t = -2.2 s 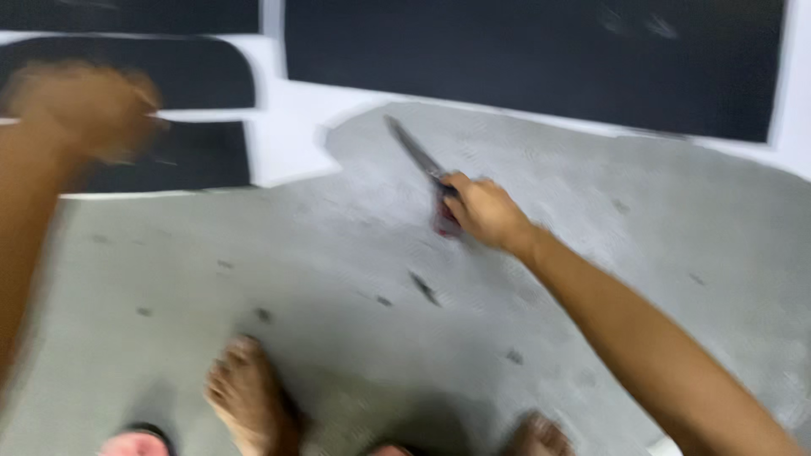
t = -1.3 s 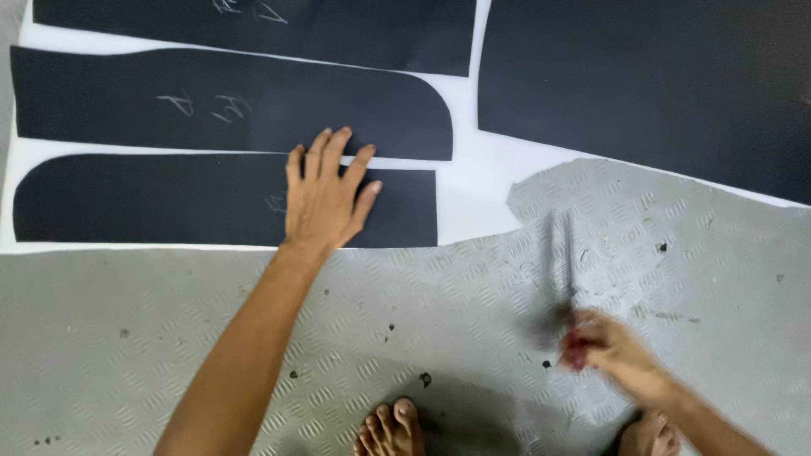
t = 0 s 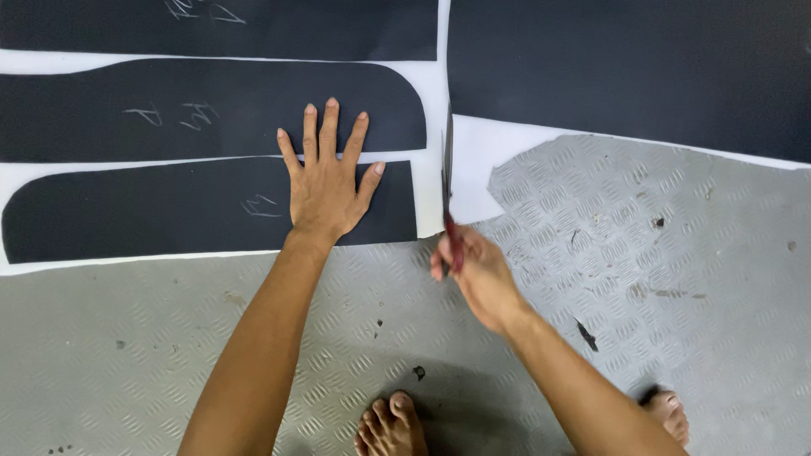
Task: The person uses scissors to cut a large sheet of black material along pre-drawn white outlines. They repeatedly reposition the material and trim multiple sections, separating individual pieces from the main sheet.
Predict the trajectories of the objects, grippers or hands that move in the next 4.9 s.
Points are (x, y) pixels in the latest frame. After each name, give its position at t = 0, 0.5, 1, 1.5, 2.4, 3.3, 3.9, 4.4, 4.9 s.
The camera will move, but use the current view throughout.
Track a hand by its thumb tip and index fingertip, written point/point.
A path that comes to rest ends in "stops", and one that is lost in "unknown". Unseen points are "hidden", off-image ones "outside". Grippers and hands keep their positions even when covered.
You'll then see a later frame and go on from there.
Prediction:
red-handled scissors: (449, 203) (447, 138) (443, 107) (445, 82) (449, 16) outside (475, 25) (467, 36) outside
left hand: (381, 163)/(362, 116) (381, 166)/(362, 118) (382, 166)/(361, 117) (301, 41)/outside (405, 56)/(404, 2) (413, 75)/(403, 21) outside outside outside
right hand: (438, 248)/(433, 234) (452, 176)/(442, 183) (435, 146)/(433, 145) (438, 113)/(432, 118) (445, 49)/(437, 56) (458, 31)/(450, 40) (486, 87)/(480, 66) (467, 94)/(471, 93) (449, 46)/(450, 28)

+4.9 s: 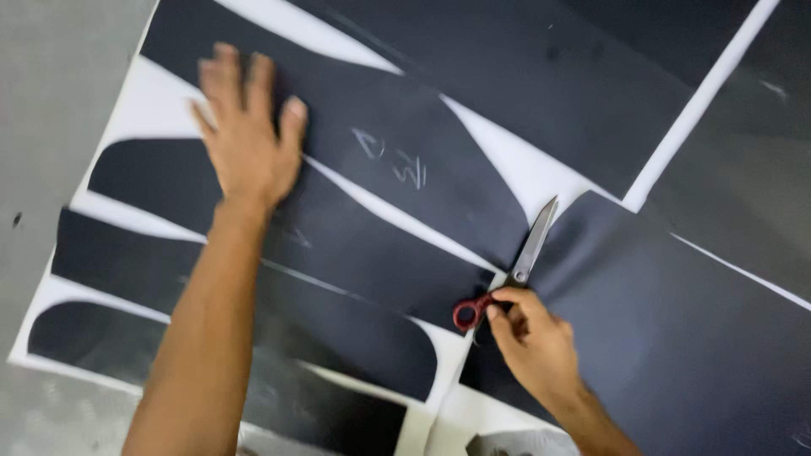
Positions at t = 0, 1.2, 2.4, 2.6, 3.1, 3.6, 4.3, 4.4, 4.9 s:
red-handled scissors: (517, 276) (521, 278) (516, 283) (521, 278) (523, 271) (578, 247) (582, 192) (575, 184) (537, 151)
left hand: (297, 104)/(256, 60) (483, 247)/(502, 204) (481, 251)/(505, 210) (479, 249)/(502, 209) (479, 253)/(502, 212) (478, 258)/(500, 217) (480, 260)/(504, 218) stops
right hand: (492, 305)/(500, 285) (469, 348)/(460, 317) (497, 330)/(482, 302) (503, 314)/(486, 296) (504, 308)/(492, 290) (612, 317)/(556, 278) (606, 240)/(598, 221) (596, 231)/(591, 211) (569, 192)/(556, 181)

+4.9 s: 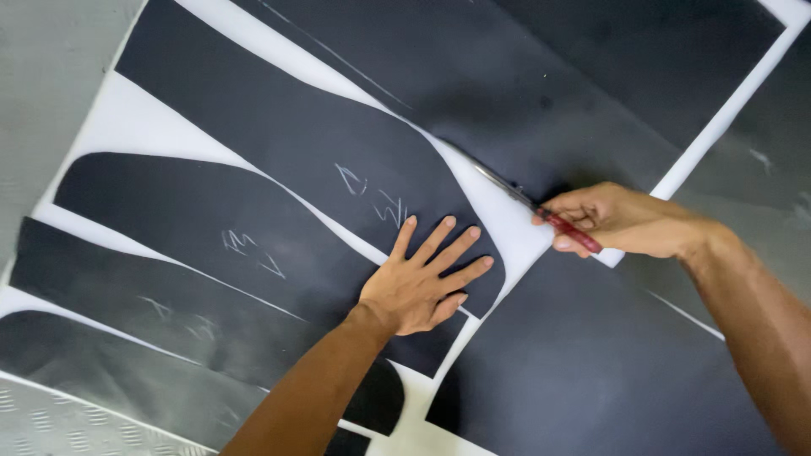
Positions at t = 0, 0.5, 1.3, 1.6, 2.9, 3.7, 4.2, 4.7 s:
red-handled scissors: (522, 198) (501, 179) (458, 146) (432, 129) (289, 33) outside (506, 226) (475, 238)
white foam section with several black panels: (256, 243) (256, 243) (256, 243) (256, 243) (256, 243) (256, 243) (256, 243) (278, 231)
long black strip on white foam: (165, 395) (165, 395) (165, 395) (165, 395) (165, 395) (165, 395) (165, 395) (150, 387)
left hand: (463, 301)/(488, 262) (468, 300)/(492, 261) (469, 301)/(495, 262) (469, 302)/(496, 263) (473, 299)/(499, 262) (476, 297)/(503, 259) (468, 280)/(490, 251) (263, 336)/(255, 286)
right hand: (550, 244)/(539, 227) (529, 230)/(521, 210) (489, 192)/(483, 182) (470, 173)/(459, 167) (305, 65)/(324, 80) (250, 45)/(260, 40) (480, 293)/(510, 238) (449, 291)/(501, 251)

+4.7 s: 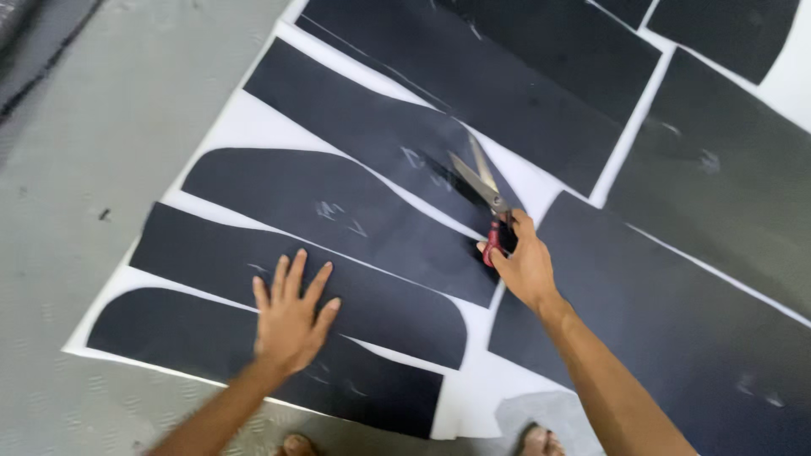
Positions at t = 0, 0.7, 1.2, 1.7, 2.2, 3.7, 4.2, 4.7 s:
red-handled scissors: (494, 203) (387, 246) (435, 176) (435, 140) (323, 381) (329, 381) (295, 358) (264, 337)
white foam section with several black panels: (342, 215) (294, 161) (274, 190) (305, 161) (346, 156) stops
long black strip on white foam: (247, 351) (117, 257) (101, 286) (119, 253) (174, 274) stops
left hand: (339, 298)/(329, 258) (239, 231)/(235, 192) (257, 306)/(242, 264) (272, 269)/(256, 230) (241, 372)/(212, 301) (258, 381)/(230, 310) (273, 387)/(230, 322) (274, 386)/(231, 323)
right hand: (481, 244)/(514, 209) (377, 303)/(392, 268) (419, 211)/(449, 182) (411, 186)/(442, 163) (340, 442)/(339, 414) (343, 435)/(341, 408) (305, 402)/(307, 386) (272, 376)/(282, 369)

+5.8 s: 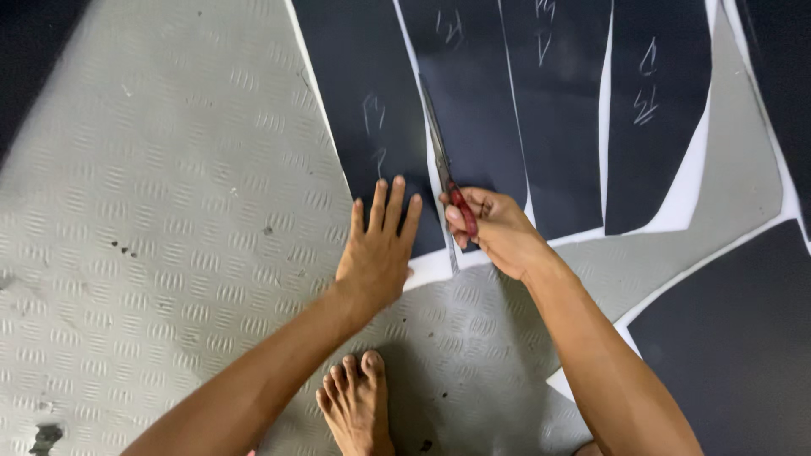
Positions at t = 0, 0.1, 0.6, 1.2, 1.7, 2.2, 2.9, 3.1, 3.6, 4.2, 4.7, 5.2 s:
red-handled scissors: (444, 165) (443, 156) (431, 117) (409, 72) (382, 20) outside outside outside outside (571, 158) (548, 266) (531, 359)
long black strip on white foam: (361, 82) (361, 82) (361, 82) (361, 82) (361, 82) (361, 82) (361, 82) (361, 82) (361, 82) (287, 127) (267, 126) (267, 126)
left hand: (410, 271)/(414, 197) (411, 279)/(414, 206) (411, 284)/(413, 213) (359, 28)/outside (359, 34)/outside (357, 35)/outside (356, 33)/outside (356, 35)/outside (355, 35)/outside (325, 87)/(307, 38) (478, 149)/(472, 90) (487, 241)/(498, 184)
right hand: (444, 208)/(438, 203) (448, 195)/(439, 196) (440, 157)/(431, 161) (418, 113)/(412, 116) (388, 66)/(384, 71) (355, 2)/(358, 7) outside outside outside (552, 201)/(599, 161) (524, 311)/(543, 275) (528, 410)/(526, 368)

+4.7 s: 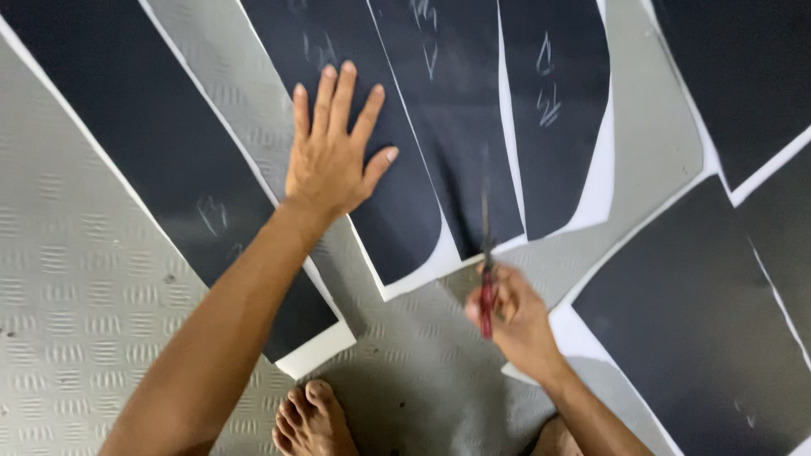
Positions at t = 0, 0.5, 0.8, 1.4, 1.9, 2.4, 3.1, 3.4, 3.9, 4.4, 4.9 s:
red-handled scissors: (487, 260) (489, 347) (467, 303) (454, 289) (446, 256) (442, 219) (427, 166) (414, 120) (407, 87) (394, 33) outside
left hand: (394, 150)/(375, 87) (420, 246)/(421, 184) (413, 240)/(416, 177) (406, 225)/(411, 162) (406, 227)/(411, 166) (406, 228)/(411, 167) (403, 228)/(412, 167) (404, 227)/(413, 167) (374, 44)/outside (375, 51)/outside (376, 52)/outside
right hand: (467, 311)/(484, 268) (491, 399)/(486, 356) (470, 353)/(464, 318) (460, 343)/(451, 313) (447, 299)/(440, 279) (445, 259)/(439, 250) (427, 214)/(423, 201) (415, 165)/(411, 161) (414, 134)/(408, 132) (392, 71)/(391, 75) (389, 13)/(387, 25)

